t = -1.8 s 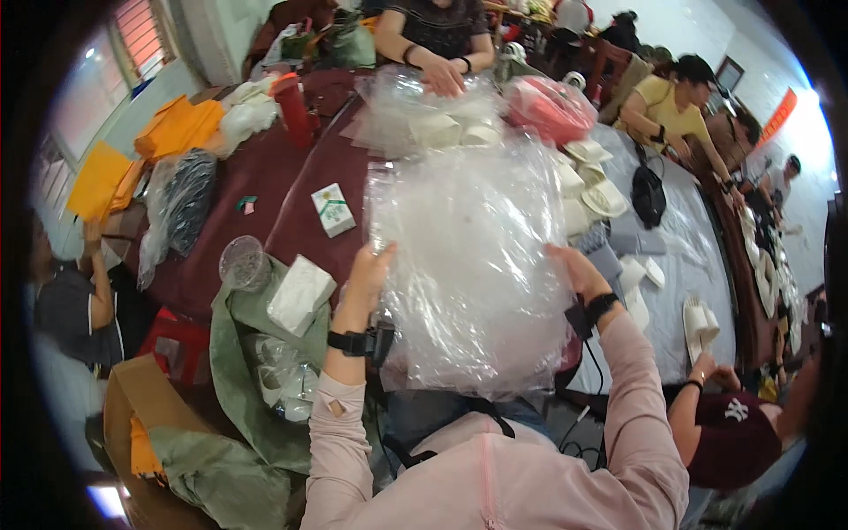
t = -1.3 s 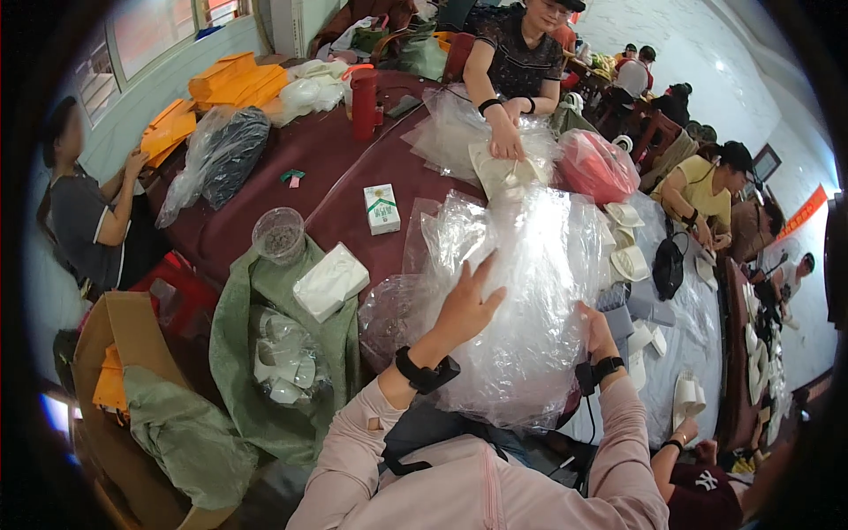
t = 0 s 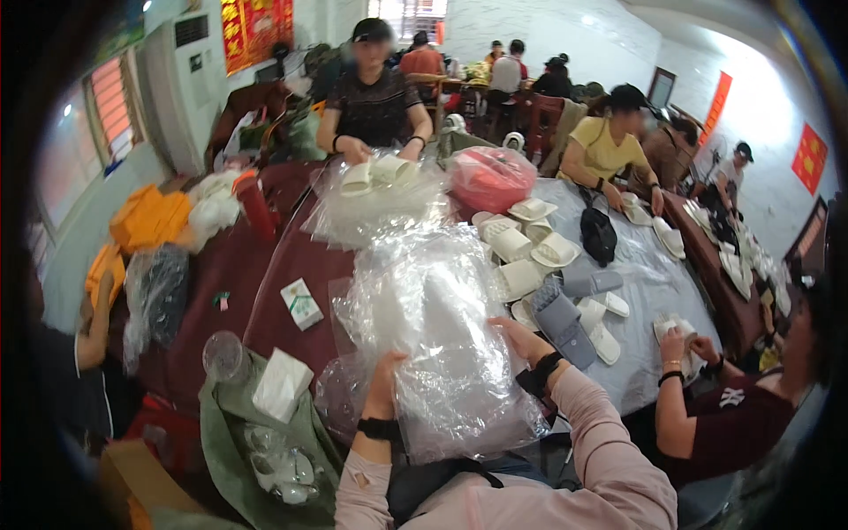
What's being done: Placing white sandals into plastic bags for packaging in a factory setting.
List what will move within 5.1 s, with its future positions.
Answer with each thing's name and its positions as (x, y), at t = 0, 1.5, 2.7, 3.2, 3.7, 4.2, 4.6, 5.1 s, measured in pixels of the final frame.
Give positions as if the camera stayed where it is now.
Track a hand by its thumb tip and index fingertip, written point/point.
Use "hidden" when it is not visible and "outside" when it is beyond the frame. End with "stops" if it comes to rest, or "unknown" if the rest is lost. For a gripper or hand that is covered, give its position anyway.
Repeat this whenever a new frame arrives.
stack of clear plastic bags: (444, 344) (455, 356) (466, 360) (464, 360) (465, 358) (464, 359) (460, 362) (472, 356)
single clear plastic bag: hidden (488, 316) (509, 343) (488, 340) (514, 320) (508, 336) (581, 280) (526, 352)
left hand: (400, 357)/(416, 359) (409, 359)/(400, 342) (419, 352)/(410, 333) (414, 352)/(400, 335) (419, 355)/(409, 336) (414, 353)/(411, 342) (415, 353)/(411, 336) (404, 367)/(407, 355)
right hand: (499, 339)/(490, 322) (548, 301)/(548, 305) (565, 312)/(564, 315) (531, 310)/(535, 313) (585, 282)/(578, 285) (572, 294)/(567, 300) (633, 277)/(643, 260) (599, 333)/(602, 312)

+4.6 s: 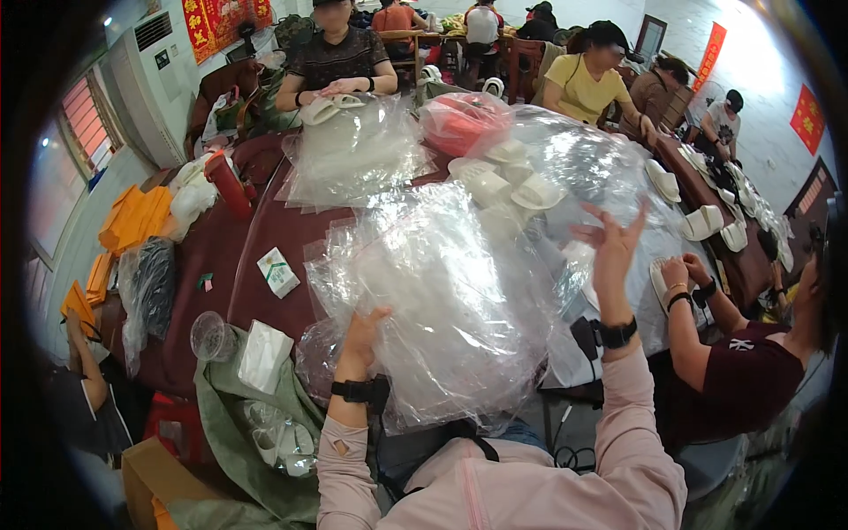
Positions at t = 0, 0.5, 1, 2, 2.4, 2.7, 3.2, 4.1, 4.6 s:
single clear plastic bag: (556, 219) (484, 299) (478, 146) (473, 298) (483, 289) (455, 283) (522, 264) (388, 272) (463, 306)
left hand: (388, 310)/(385, 292) (380, 325)/(382, 312) (378, 313)/(383, 311) (391, 310)/(388, 292) (391, 312)/(385, 294) (393, 311)/(387, 292) (394, 311)/(387, 292) (392, 315)/(385, 296) (397, 314)/(385, 289)
right hand: (614, 212)/(625, 194) (571, 275)/(572, 251) (556, 165)/(554, 183) (514, 274)/(505, 273) (507, 252)/(510, 244) (475, 238)/(488, 233) (495, 249)/(491, 246) (446, 268)/(422, 229) (485, 233)/(478, 223)

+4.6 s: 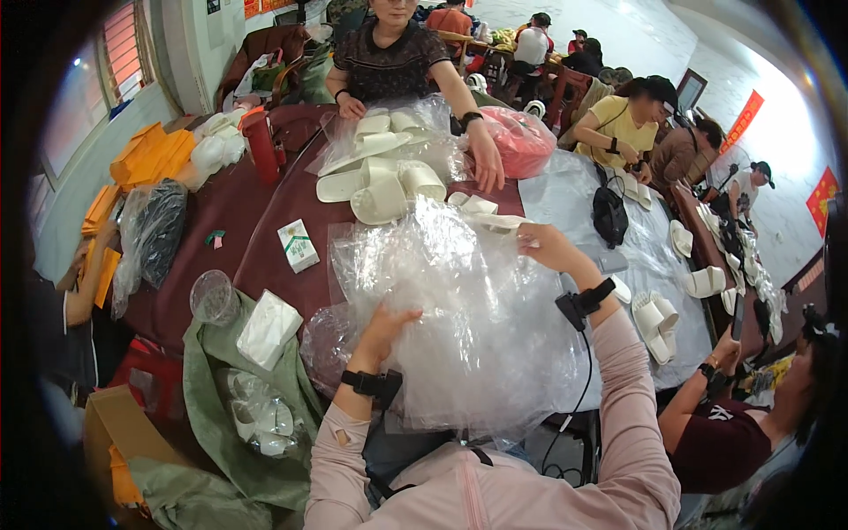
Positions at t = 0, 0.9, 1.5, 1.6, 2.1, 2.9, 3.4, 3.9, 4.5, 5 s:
single clear plastic bag: (484, 318) (494, 319) (459, 311) (462, 315) (451, 310) (443, 319) (443, 319) (443, 319) (354, 158) (471, 388)
left hand: (419, 313)/(409, 285) (411, 317)/(407, 300) (381, 319)/(392, 324) (376, 318)/(386, 321) (354, 321)/(360, 321) (404, 346)/(396, 292) (406, 351)/(397, 298) (405, 347)/(402, 307) (341, 236)/(347, 210) (415, 427)/(428, 432)
right hand: (520, 253)/(516, 241) (542, 386)/(542, 382) (514, 416)/(503, 380) (504, 406)/(496, 360) (458, 389)/(461, 342) (477, 370)/(478, 330) (496, 306)/(512, 292) (475, 305)/(480, 278) (423, 328)/(432, 291) (412, 332)/(424, 287)

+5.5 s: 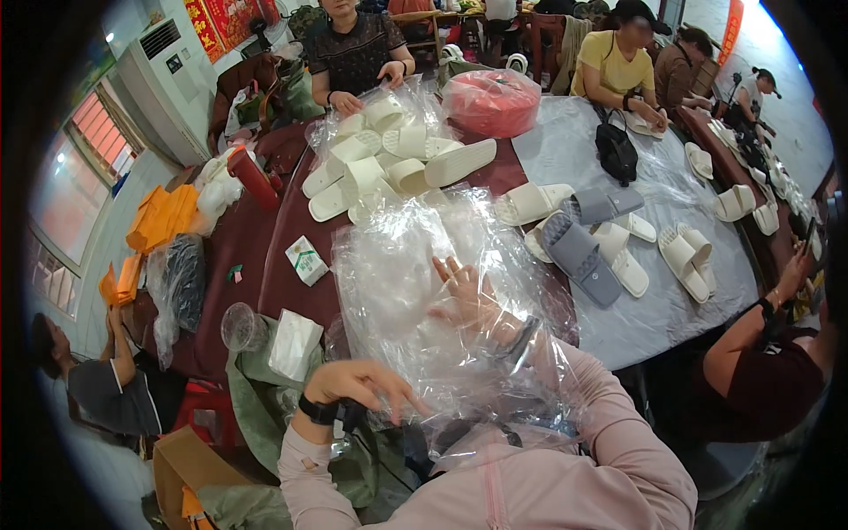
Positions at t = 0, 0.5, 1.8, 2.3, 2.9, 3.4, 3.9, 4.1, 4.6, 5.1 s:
single clear plastic bag: (477, 358) (474, 353) (455, 312) (449, 303) stops
small white and green box: (306, 260) (306, 260) (306, 260) (306, 260) (306, 260) (300, 250) (354, 222) (372, 251) (363, 251) (363, 251)
left hand: (382, 411)/(387, 421) (460, 314)/(435, 293) (405, 286)/(401, 240) (407, 270)/(413, 245) (417, 289)/(408, 249) (333, 242)/(317, 236) (357, 245)/(350, 212) (377, 271)/(384, 241) (427, 365)/(408, 329) (426, 368)/(404, 330)
right hand: (432, 314)/(440, 261) (434, 315)/(444, 257) (479, 312)/(468, 289) (453, 335)/(442, 287) (404, 303)/(404, 257) (410, 318)/(411, 266) (407, 320)/(409, 271) (397, 320)/(398, 271) (497, 377)/(485, 340) unknown

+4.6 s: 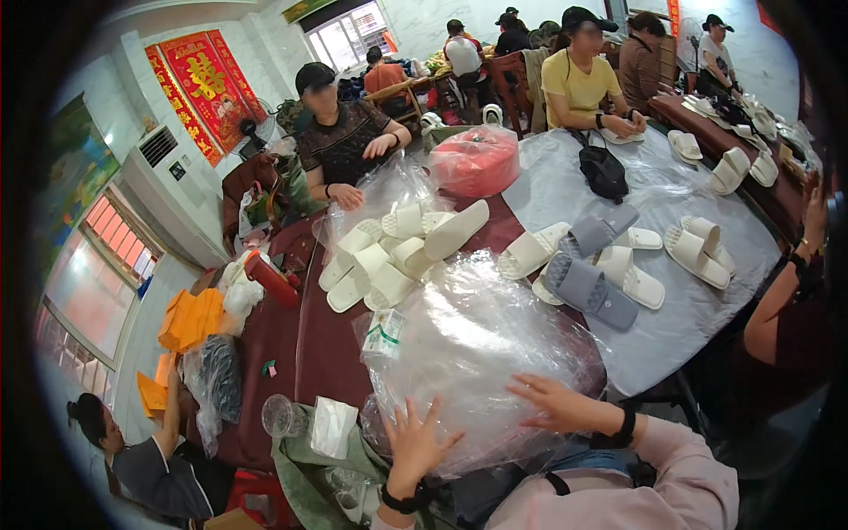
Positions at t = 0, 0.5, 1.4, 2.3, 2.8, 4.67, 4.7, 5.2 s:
single clear plastic bag: (477, 364) (477, 364) (477, 364) (477, 364) (477, 364) (464, 353) stops
pair of gray sandals: (591, 266) (591, 266) (591, 266) (593, 259) (591, 268) (473, 367) (473, 363) (472, 356)
left hand: (459, 427)/(435, 397) (461, 430)/(433, 399) (448, 423)/(424, 394) (494, 431)/(489, 407) (493, 424)/(476, 399) (500, 401)/(502, 373) (502, 402)/(503, 374) (461, 404)/(438, 384)

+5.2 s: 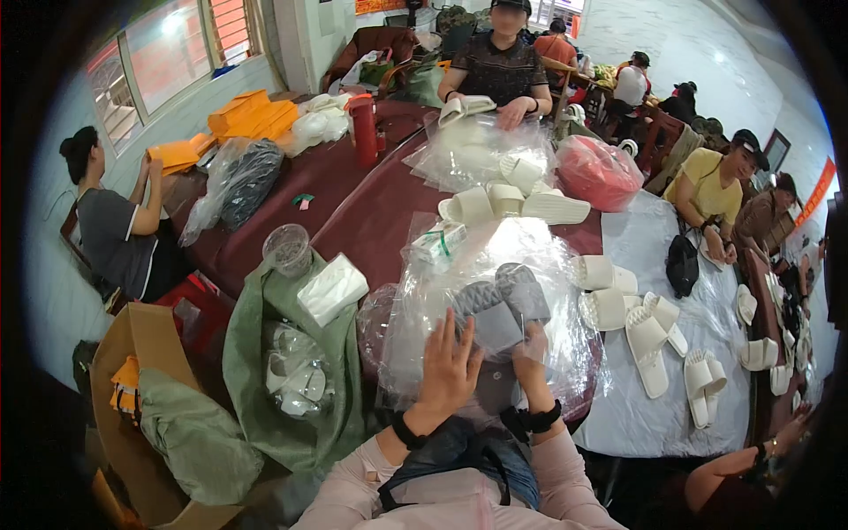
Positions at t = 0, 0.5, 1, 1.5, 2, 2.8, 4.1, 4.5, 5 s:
single clear plastic bag: (501, 311) (522, 299) (515, 298) (519, 311) (564, 291) (445, 293) (294, 365) (309, 356) (302, 368)
pair of gray sandals: (500, 318) (526, 301) (506, 305) (508, 328) (576, 294) (439, 312) (292, 369) (306, 358) (301, 369)
left hand: (475, 351)/(473, 319) (485, 374)/(492, 340) (490, 366)/(490, 332) (509, 378)/(513, 346) (508, 354)/(503, 336) (455, 385)/(466, 375) (276, 357)/(280, 357) (290, 329)/(291, 319) (314, 386)/(311, 374)
right hand: (516, 339)/(518, 322) (533, 320)/(546, 304) (520, 361)/(527, 332) (523, 360)/(563, 325) (614, 320)/(623, 303) (535, 340)/(533, 315) (479, 369)/(491, 333) (479, 373)/(492, 338) (474, 372)/(484, 339)

